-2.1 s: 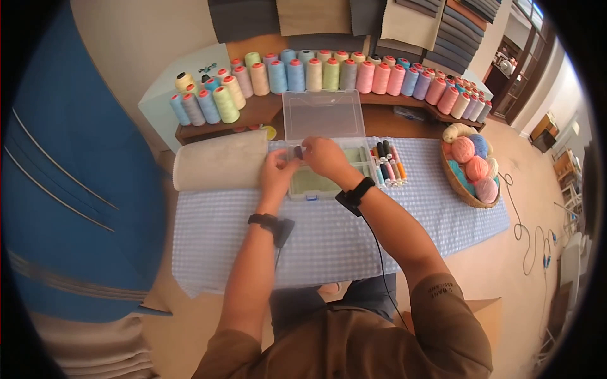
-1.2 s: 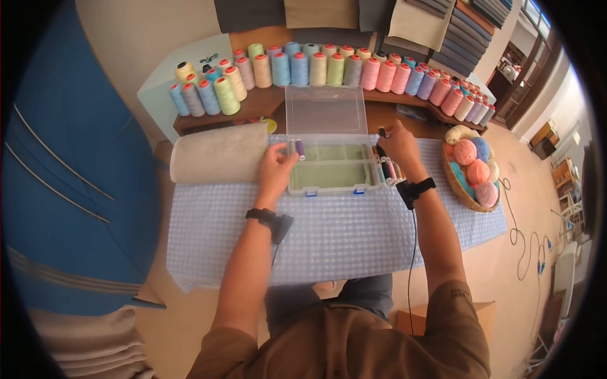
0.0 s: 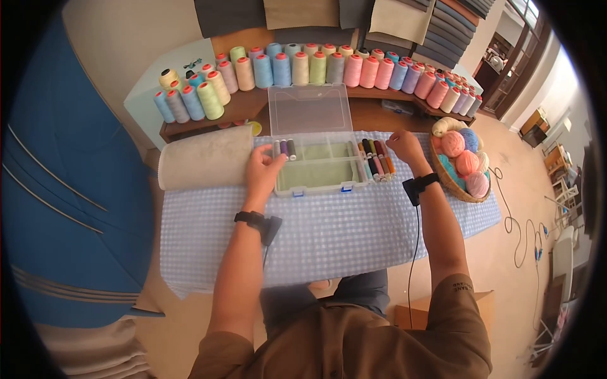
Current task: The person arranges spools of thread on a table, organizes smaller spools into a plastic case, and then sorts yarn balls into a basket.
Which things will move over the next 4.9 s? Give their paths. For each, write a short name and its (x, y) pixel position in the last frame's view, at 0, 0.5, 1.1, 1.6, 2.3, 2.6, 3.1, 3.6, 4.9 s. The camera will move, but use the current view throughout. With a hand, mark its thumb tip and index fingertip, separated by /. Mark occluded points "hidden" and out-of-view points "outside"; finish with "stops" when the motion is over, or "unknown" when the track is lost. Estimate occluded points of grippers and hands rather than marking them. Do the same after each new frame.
pale pink thread spool: (384, 149) (383, 146) (300, 141) (299, 148) stops
orange thread spool: (390, 166) (390, 166) (390, 166) (390, 166) (389, 164) (367, 144) (305, 148) stops
right hand: (389, 141)/(392, 141) (382, 140)/(389, 143) (297, 144)/(307, 140) (376, 135)/(378, 134) (389, 160)/(393, 161) (366, 139)/(374, 138) (306, 142)/(310, 138) (395, 159)/(400, 158) (365, 139)/(365, 135)

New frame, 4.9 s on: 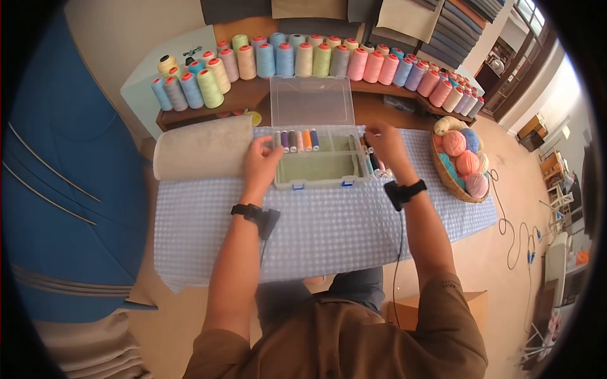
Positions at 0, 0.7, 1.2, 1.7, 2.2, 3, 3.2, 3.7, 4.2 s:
khaki gray thread spool: hidden (384, 147) (320, 137) stops
yellow thread spool: hidden (387, 166) (387, 166) (387, 166) (390, 156) (328, 139) stops
dark green thread spool: (385, 145) (385, 145) (385, 145) (385, 145) (385, 145) (385, 145) (385, 145) (385, 144) (366, 128)
right hand: (368, 133)/(368, 130) (381, 150)/(390, 146) (320, 133)/(327, 131) (388, 143)/(390, 142) (390, 163)/(397, 156) (341, 130)/(342, 128) (384, 127)/(386, 126) (387, 151)/(392, 148) (369, 138)/(375, 131)

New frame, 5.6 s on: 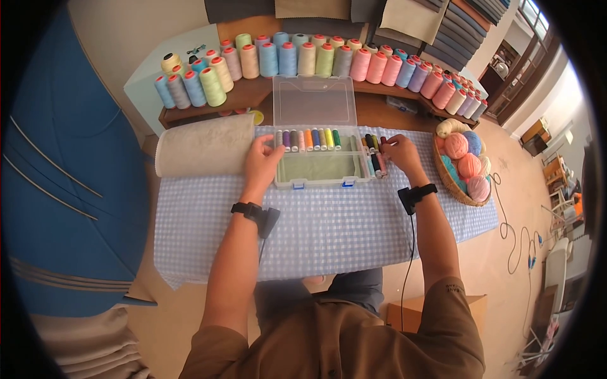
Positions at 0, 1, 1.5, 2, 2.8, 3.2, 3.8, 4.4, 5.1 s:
dark red thread spool: (384, 143) (343, 138) stops
coral thread spool: hidden (383, 150) (387, 141) (349, 139) stops
olive green thread spool: (376, 143) (376, 143) (376, 143) (377, 144) (378, 144) (378, 127) (357, 139) stops
right hand: (384, 145)/(390, 144) (385, 140)/(389, 139) (383, 141)/(394, 140) (351, 133)/(355, 135) (381, 142)/(385, 143) (378, 131)/(380, 131) (361, 147)/(363, 140) (388, 154)/(394, 155) (383, 152)/(387, 148)

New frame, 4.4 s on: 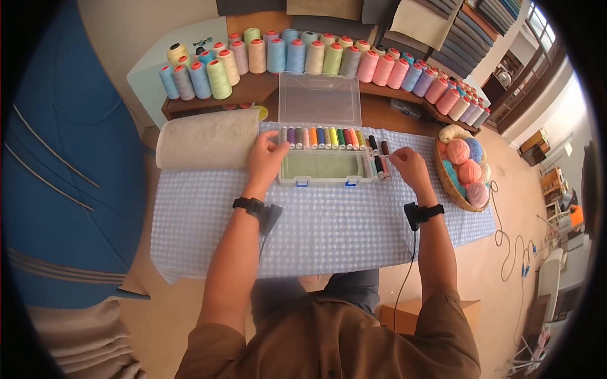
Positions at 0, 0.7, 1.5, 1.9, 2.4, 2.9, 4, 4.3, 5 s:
pink thread spool: (385, 166) (383, 165) (379, 150) (286, 159) (282, 169) stops
dark brown thread spool: (385, 148) (385, 148) (385, 148) (385, 148) (385, 148) (342, 139) (293, 167) stops
rust brown thread spool: hidden hidden hidden (386, 170) (386, 170) hidden (385, 170) (386, 166) (299, 165)
left hand: (287, 145)/(277, 134) (284, 144)/(277, 135) (283, 145)/(276, 135) (281, 148)/(277, 136) (284, 150)/(277, 136) (284, 151)/(277, 136) (289, 154)/(276, 135) (288, 155)/(276, 135) (297, 152)/(278, 133)
right hand: (391, 156)/(397, 157) (387, 153)/(391, 150) (376, 147)/(385, 150) (287, 158)/(294, 158) (390, 143)/(394, 141) (343, 148)/(348, 139) (385, 170)/(392, 168) (385, 163)/(394, 163) (306, 159)/(306, 158)

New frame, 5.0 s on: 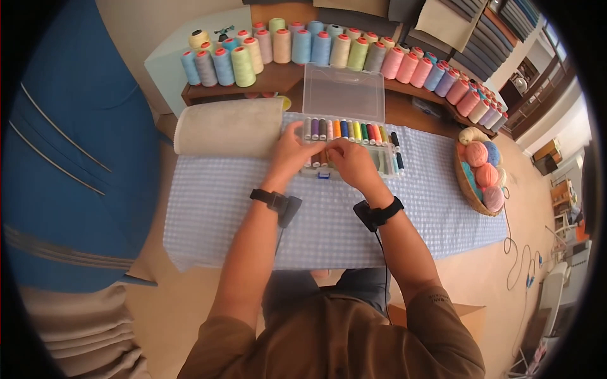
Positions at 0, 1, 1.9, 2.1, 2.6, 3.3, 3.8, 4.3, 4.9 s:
dark navy thread spool: (400, 162) (394, 143) (340, 156) stops
white thread spool: hidden hidden (401, 157) (402, 159) (406, 144) (370, 150) (373, 151) (369, 179) (364, 156)
left hand: (322, 144)/(302, 124) (322, 147)/(302, 126) (324, 147)/(304, 125) (324, 146)/(304, 127) (332, 136)/(326, 122) (350, 154)/(353, 153) (360, 165)/(364, 168) (359, 173)/(356, 176) (357, 159)/(357, 160)
right hand: (331, 152)/(330, 150) (394, 151)/(399, 141) (413, 160)/(418, 153) (406, 168)/(410, 160) (408, 155)/(414, 148) (372, 162)/(383, 156) (375, 162)/(382, 155) (376, 186)/(381, 180) (375, 165)/(372, 162)

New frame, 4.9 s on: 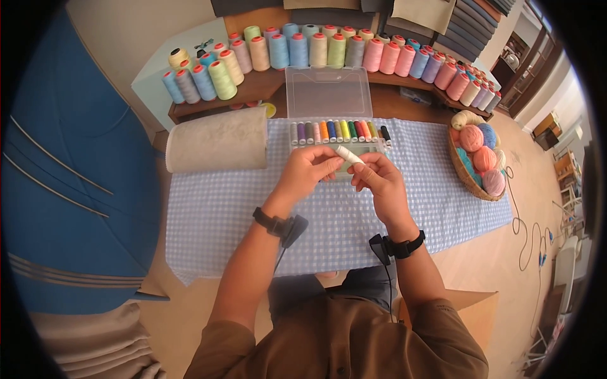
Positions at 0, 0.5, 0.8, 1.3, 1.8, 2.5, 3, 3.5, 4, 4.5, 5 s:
white thread spool: (349, 155) (338, 162) (336, 146) (328, 153) (327, 161) stops
black thread spool: (385, 134) (385, 134) (385, 134) (385, 134) (385, 134) (384, 132) (339, 152) (335, 158) stops
light teal thread spool: (387, 160) (387, 160) (387, 160) (387, 160) (387, 160) (387, 160) (387, 160) (387, 160) (395, 155) (343, 152) (343, 157)
left hand: (340, 160)/(341, 160) (333, 161)/(339, 157) (323, 145)/(321, 135) (306, 148)/(286, 135) (316, 154)/(286, 133) (299, 138)/(286, 138) (290, 142)/(286, 138) (295, 139)/(286, 137) (307, 140)/(283, 135) (301, 139)/(284, 138) (301, 140)/(286, 140)
right hand: (359, 164)/(357, 162) (349, 168)/(339, 173) (337, 160)/(341, 151) (329, 158)/(336, 154) (328, 157)/(335, 150) (383, 134)/(391, 129) (341, 156)/(348, 150) (389, 137)/(391, 137) (394, 156)/(401, 151) (344, 153)/(350, 153) (389, 165)/(396, 159)

